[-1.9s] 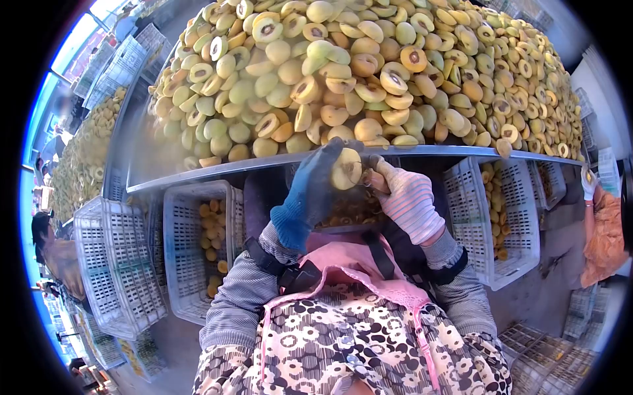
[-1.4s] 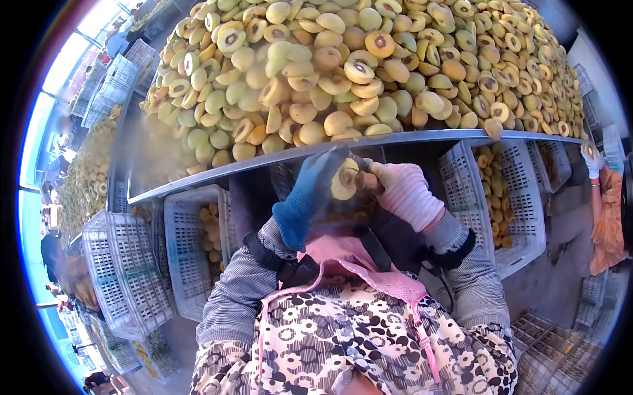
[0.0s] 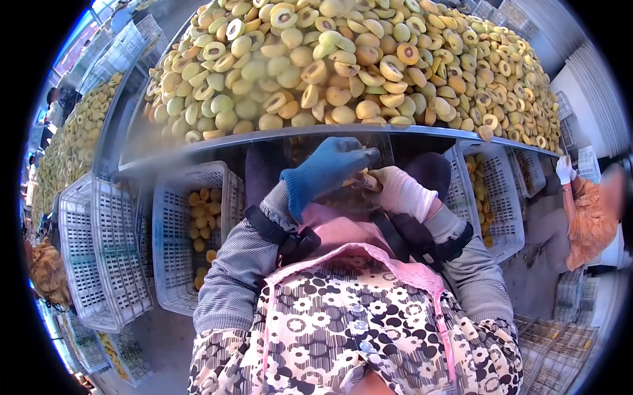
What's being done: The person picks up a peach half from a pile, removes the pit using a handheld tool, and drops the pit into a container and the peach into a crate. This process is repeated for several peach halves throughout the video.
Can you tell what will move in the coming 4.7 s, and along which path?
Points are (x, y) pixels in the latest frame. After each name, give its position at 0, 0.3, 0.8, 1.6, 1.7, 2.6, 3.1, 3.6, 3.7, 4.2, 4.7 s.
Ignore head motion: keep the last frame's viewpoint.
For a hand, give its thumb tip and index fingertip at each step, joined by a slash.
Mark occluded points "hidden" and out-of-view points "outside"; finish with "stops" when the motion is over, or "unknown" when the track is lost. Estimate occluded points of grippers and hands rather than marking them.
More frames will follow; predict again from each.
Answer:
metal pitting tool with wooden handle: (367, 181) (355, 167) (345, 182) (351, 182) (352, 180) (337, 124) (340, 141) (345, 140) (346, 139) (346, 145) (350, 139)
pale yellow peach half: (358, 176) (352, 143) (356, 156) hidden hidden hidden hidden hidden hidden hidden hidden
yellow peach half: (315, 72) (315, 72) (315, 72) (315, 72) (316, 77) (302, 108) (323, 117) (331, 121) (332, 119) (337, 119) (339, 118)
left hand: (372, 145)/(371, 155) (347, 130)/(346, 122) (357, 136)/(370, 143) (327, 96)/(301, 88) (325, 85)/(306, 94) (282, 95)/(298, 94) (328, 107)/(327, 101) (320, 107)/(332, 104) (328, 109)/(332, 105) (326, 103)/(336, 102) (336, 104)/(336, 98)
right hand: (359, 194)/(357, 189) (340, 179)/(338, 172) (334, 197)/(324, 188) (355, 188)/(355, 182) (355, 185)/(355, 179) (332, 136)/(336, 122) (332, 152)/(337, 132) (343, 146)/(345, 132) (342, 145)/(345, 132) (341, 149)/(343, 137) (346, 142)/(349, 130)

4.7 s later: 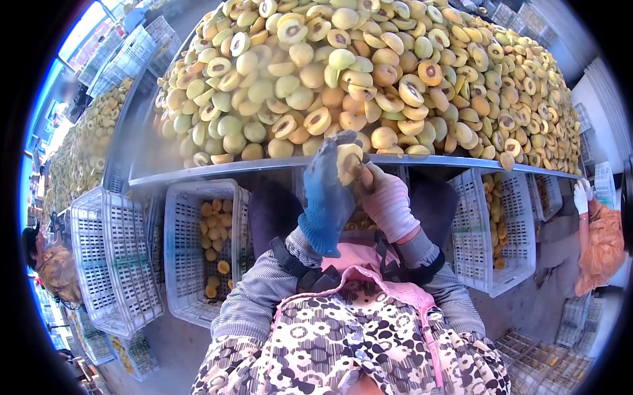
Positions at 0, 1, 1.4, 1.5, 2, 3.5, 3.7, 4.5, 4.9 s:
metal pitting tool with wooden handle: (363, 175) (377, 205) (365, 208) (365, 206) (344, 164) (341, 214) (358, 209) (370, 203) (365, 167)
pale yellow peach half: hidden hidden hidden hidden (298, 148) (342, 190) (258, 182) hidden hidden
orange-yellow peach half: (318, 120) (318, 120) (318, 120) (318, 120) (318, 120) (318, 120) (318, 120) (341, 121) (334, 144)
left hand: (347, 146)/(347, 134) (230, 160)/(214, 149) (264, 98)/(261, 86) (258, 107)/(256, 87) (283, 135)/(300, 120) (343, 171)/(350, 160) (265, 170)/(259, 158) (344, 130)/(340, 104) (338, 139)/(330, 116)
right hand: (358, 179)/(362, 165) (383, 208)/(385, 206) (365, 211)/(369, 206) (365, 211)/(367, 203) (341, 182)/(346, 154) (336, 236)/(323, 227) (367, 218)/(367, 215) (371, 206)/(374, 202) (360, 178)/(364, 153)

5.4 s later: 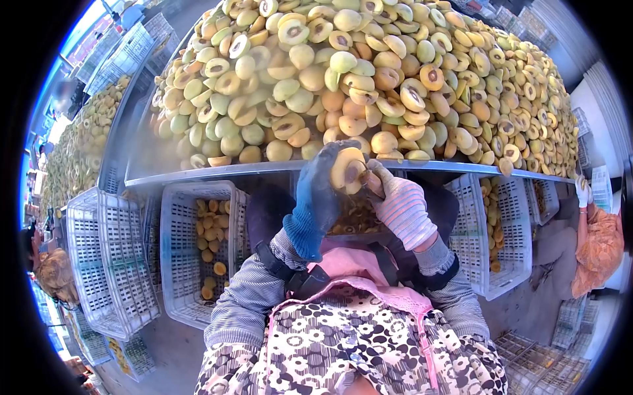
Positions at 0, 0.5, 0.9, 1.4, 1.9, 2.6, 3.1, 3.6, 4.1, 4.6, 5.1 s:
metal pitting tool with wooden handle: (369, 181) (363, 199) (360, 222) (353, 215) (363, 213) (369, 222) (367, 225) (366, 220) (365, 180) (361, 179) (358, 185)
orange-yellow peach half: (348, 170) (352, 182) (358, 197) (273, 176) hidden hidden hidden hidden hidden hidden hidden
yellow peach half: hidden hidden hidden hidden hidden hidden hidden (274, 74) (305, 142) (337, 165) (342, 170)
left hand: (360, 165)/(353, 144) (357, 169)/(355, 158) (355, 159)/(376, 171) (264, 156)/(274, 149) (297, 75)/(287, 60) (314, 113)/(301, 95) (315, 89)/(289, 67) (287, 75)/(273, 60) (279, 122)/(295, 113) (349, 166)/(342, 137) (328, 152)/(344, 144)
right hand: (371, 189)/(372, 163) (363, 199)/(363, 185) (351, 234)/(343, 227) (354, 231)/(350, 226) (366, 215)/(376, 218) (372, 223)/(374, 217) (368, 228)/(371, 222) (366, 226)/(369, 217) (357, 186)/(360, 164) (355, 192)/(361, 161) (358, 188)/(358, 171)

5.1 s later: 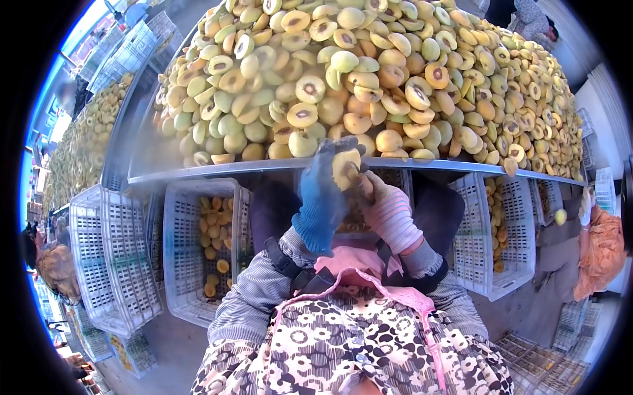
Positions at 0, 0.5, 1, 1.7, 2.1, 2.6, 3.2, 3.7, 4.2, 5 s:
metal pitting tool with wooden handle: (362, 184) (365, 178) (363, 200) (366, 201) (367, 200) (361, 175) (369, 183) (368, 190) (365, 199) (347, 213)
yellow peach half: (303, 115) (303, 115) (303, 115) (303, 115) (301, 113) (312, 137) (348, 167) (357, 163) (361, 175) (287, 173)
left hand: (333, 150)/(348, 141) (358, 166)/(350, 136) (349, 150)/(362, 149) (287, 119)/(270, 100) (302, 120)/(294, 96) (295, 115)/(308, 114) (355, 155)/(356, 139) (339, 133)/(361, 138) (362, 142)/(376, 153) (267, 154)/(285, 152)
right hand: (362, 187)/(362, 170) (366, 189)/(368, 159) (353, 210)/(355, 196) (371, 207)/(372, 201) (368, 206)/(369, 198) (354, 187)/(360, 157) (365, 192)/(372, 168) (363, 199)/(372, 188) (356, 208)/(360, 208) (349, 228)/(342, 224)

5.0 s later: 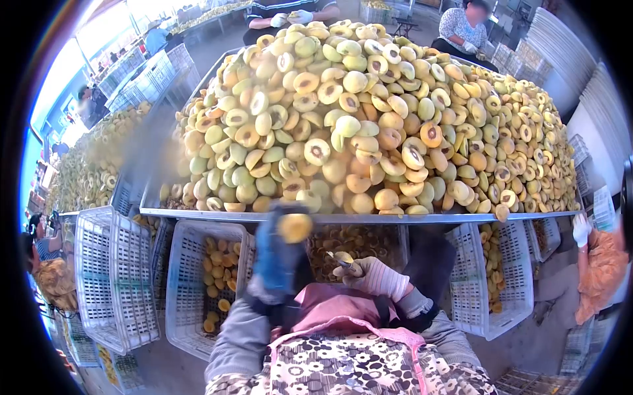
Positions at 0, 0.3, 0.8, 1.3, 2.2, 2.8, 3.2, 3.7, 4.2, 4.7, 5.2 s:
metal pitting tool with wooden handle: (347, 265) (367, 263) (370, 262) (365, 248) (373, 232) (367, 230) (369, 232) (361, 237) (371, 247) (369, 255) (368, 261)
pale yellow peach half: hidden hidden (317, 135) (254, 219) hidden hidden hidden hidden hidden hidden hidden
pale green-yellow peach half: (316, 151) (316, 151) (316, 151) (316, 151) (316, 168) (346, 214) (346, 215) (352, 216) (369, 226) (369, 234) (371, 246)
left hand: (278, 209)/(293, 208) (284, 161)/(273, 140) (324, 133)/(322, 124) (245, 200)/(255, 196) (309, 159)/(315, 146) (340, 195)/(353, 185) (349, 206)/(353, 186) (346, 200)/(361, 198) (366, 204)/(379, 208) (365, 215)/(376, 214) (372, 230)/(381, 230)
right hand: (348, 277)/(342, 274) (374, 268)/(377, 267) (369, 260)/(375, 260) (363, 254)/(364, 242) (366, 241)/(370, 222) (359, 241)/(368, 212) (363, 242)/(371, 212) (363, 246)/(367, 226) (361, 255)/(360, 248) (363, 260)/(360, 255) (359, 268)/(357, 265)

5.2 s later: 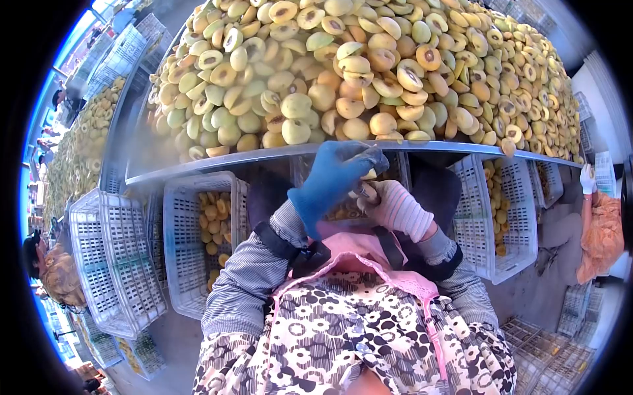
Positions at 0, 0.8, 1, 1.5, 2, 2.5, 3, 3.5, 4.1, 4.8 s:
metal pitting tool with wooden handle: (367, 193) (362, 193) (368, 182) (368, 153) (367, 164) (371, 158) (366, 173) (353, 200) (364, 197) (366, 159)
greenish peach half: (296, 106) (285, 97) (295, 100) (337, 135) (351, 146) (354, 144) (355, 152) (342, 165) hidden hidden
greenish peach half: (296, 130) (296, 130) (296, 130) (296, 130) (296, 130) (296, 130) (296, 130) (296, 130) (307, 120) (338, 144)
left hand: (370, 153)/(380, 155) (315, 111)/(292, 87) (304, 105)/(289, 85) (317, 113)/(346, 103) (343, 122)/(353, 118) (359, 126)/(361, 113) (368, 137)/(368, 124) (331, 145)/(343, 135) (320, 128)/(293, 117) (337, 139)/(342, 113)
right hand: (358, 201)/(355, 197) (366, 198)/(370, 196) (367, 189)/(369, 181) (361, 165)/(367, 133) (361, 175)/(365, 143) (372, 166)/(371, 140) (362, 181)/(367, 169) (343, 221)/(339, 214) (370, 202)/(376, 202) (365, 175)/(369, 138)

